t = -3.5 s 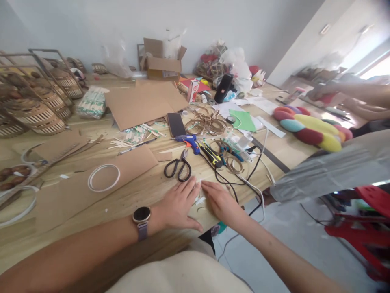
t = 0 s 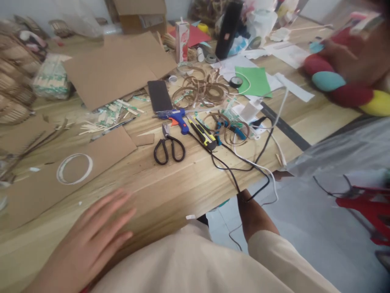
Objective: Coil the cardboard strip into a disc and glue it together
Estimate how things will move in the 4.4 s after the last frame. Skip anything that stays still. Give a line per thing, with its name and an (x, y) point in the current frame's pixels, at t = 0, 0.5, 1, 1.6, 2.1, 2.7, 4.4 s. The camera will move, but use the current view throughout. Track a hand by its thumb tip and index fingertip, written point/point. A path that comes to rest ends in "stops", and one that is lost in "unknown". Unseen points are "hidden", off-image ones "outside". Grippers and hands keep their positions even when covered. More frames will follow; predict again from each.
tangle of curled brown strips: (201, 88) (201, 88) (201, 88) (194, 83) (192, 81) (191, 78) (191, 78)
left hand: (123, 231)/(141, 209) (100, 229)/(68, 205) (182, 210)/(183, 170) (183, 199)/(182, 170) (182, 201)/(182, 171) (178, 199)/(183, 174) (140, 140)/(134, 156)

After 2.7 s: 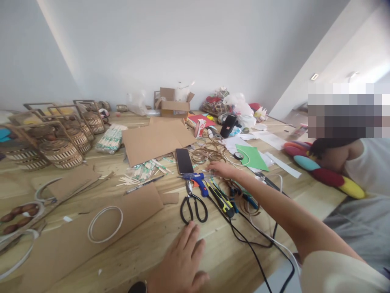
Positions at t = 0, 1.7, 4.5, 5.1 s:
clear green-printed plastic wrappers: hidden (183, 258) (173, 258) (172, 255)
left hand: (202, 279)/(205, 243) (172, 200)/(165, 217) (177, 214)/(176, 214) (175, 214)/(172, 216)
right hand: (210, 175)/(206, 171) (194, 185)/(193, 186) unknown

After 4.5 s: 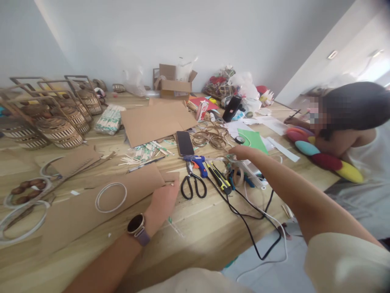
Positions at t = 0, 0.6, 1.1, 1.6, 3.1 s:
clear green-printed plastic wrappers: (174, 225) (174, 222) (180, 200) (177, 232) (151, 244)
black scissors: (193, 181) (193, 181) (193, 181) (193, 181) (189, 172)
left hand: (178, 190)/(177, 190) (176, 190)/(173, 191) (164, 170)/(162, 188) (172, 190)/(175, 190) (165, 197)/(164, 208)

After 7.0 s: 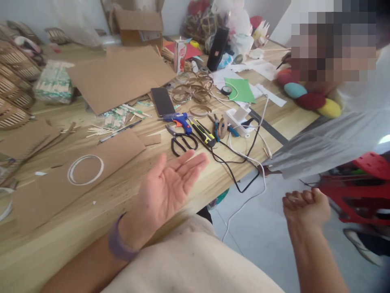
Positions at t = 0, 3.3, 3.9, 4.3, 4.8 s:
white ring: (86, 170) (86, 170) (86, 170) (101, 159) (134, 151)
small cardboard piece: (21, 142) (41, 136) outside (129, 201) (145, 187)
left hand: (166, 154)/(190, 152) (45, 130)/(40, 124) outside (126, 180)/(139, 176) (142, 201)/(143, 177)

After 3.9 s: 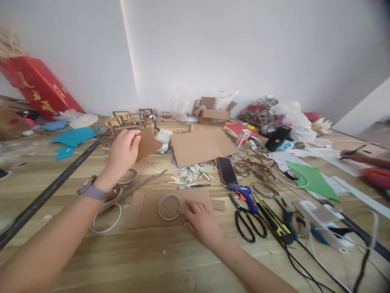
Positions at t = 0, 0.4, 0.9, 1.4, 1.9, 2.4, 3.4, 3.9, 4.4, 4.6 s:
white ring: (170, 207) (177, 208) (212, 216) (217, 235) (225, 233) (195, 247) (200, 252) stops
small cardboard piece: (146, 144) (212, 280) (209, 261) (205, 260) (202, 248) (195, 251) (202, 257) (202, 255) (204, 253) (204, 252)
left hand: (139, 137)/(142, 134) (199, 244)/(207, 244) (191, 277)/(199, 243) (186, 270)/(188, 240) (187, 261)/(185, 230) (179, 268)/(180, 226) (194, 273)/(193, 235) (195, 267)/(191, 233) stops
right hand: (187, 221)/(180, 210) (186, 217)/(186, 213) (214, 228)/(216, 229) (223, 251)/(220, 249) (235, 248)/(231, 248) (209, 257)/(205, 261) (211, 264)/(204, 230) (211, 263)/(204, 231) outside (234, 283)/(218, 260)

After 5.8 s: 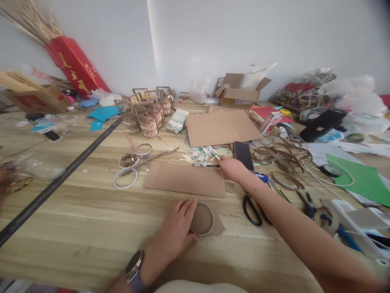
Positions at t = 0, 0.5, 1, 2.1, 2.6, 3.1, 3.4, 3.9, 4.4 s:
small cardboard piece: (205, 220) (204, 220) (202, 220) (201, 219) (202, 218) (198, 220) stops
black and clear pen: (207, 165) (251, 224) (234, 242) (231, 243) (240, 240) (224, 211) (214, 209) (220, 207) (222, 214)
left hand: (192, 235)/(197, 202) (192, 234)/(198, 203) (197, 235)/(200, 202) (198, 234)/(194, 192) stops
right hand: (218, 170)/(219, 166) (227, 204)/(220, 205) (216, 223)/(213, 218) (216, 225)/(210, 219) (224, 218)/(216, 207) (206, 213)/(206, 213) (200, 216)/(197, 215) (203, 207)/(202, 208) (205, 213)/(203, 214)

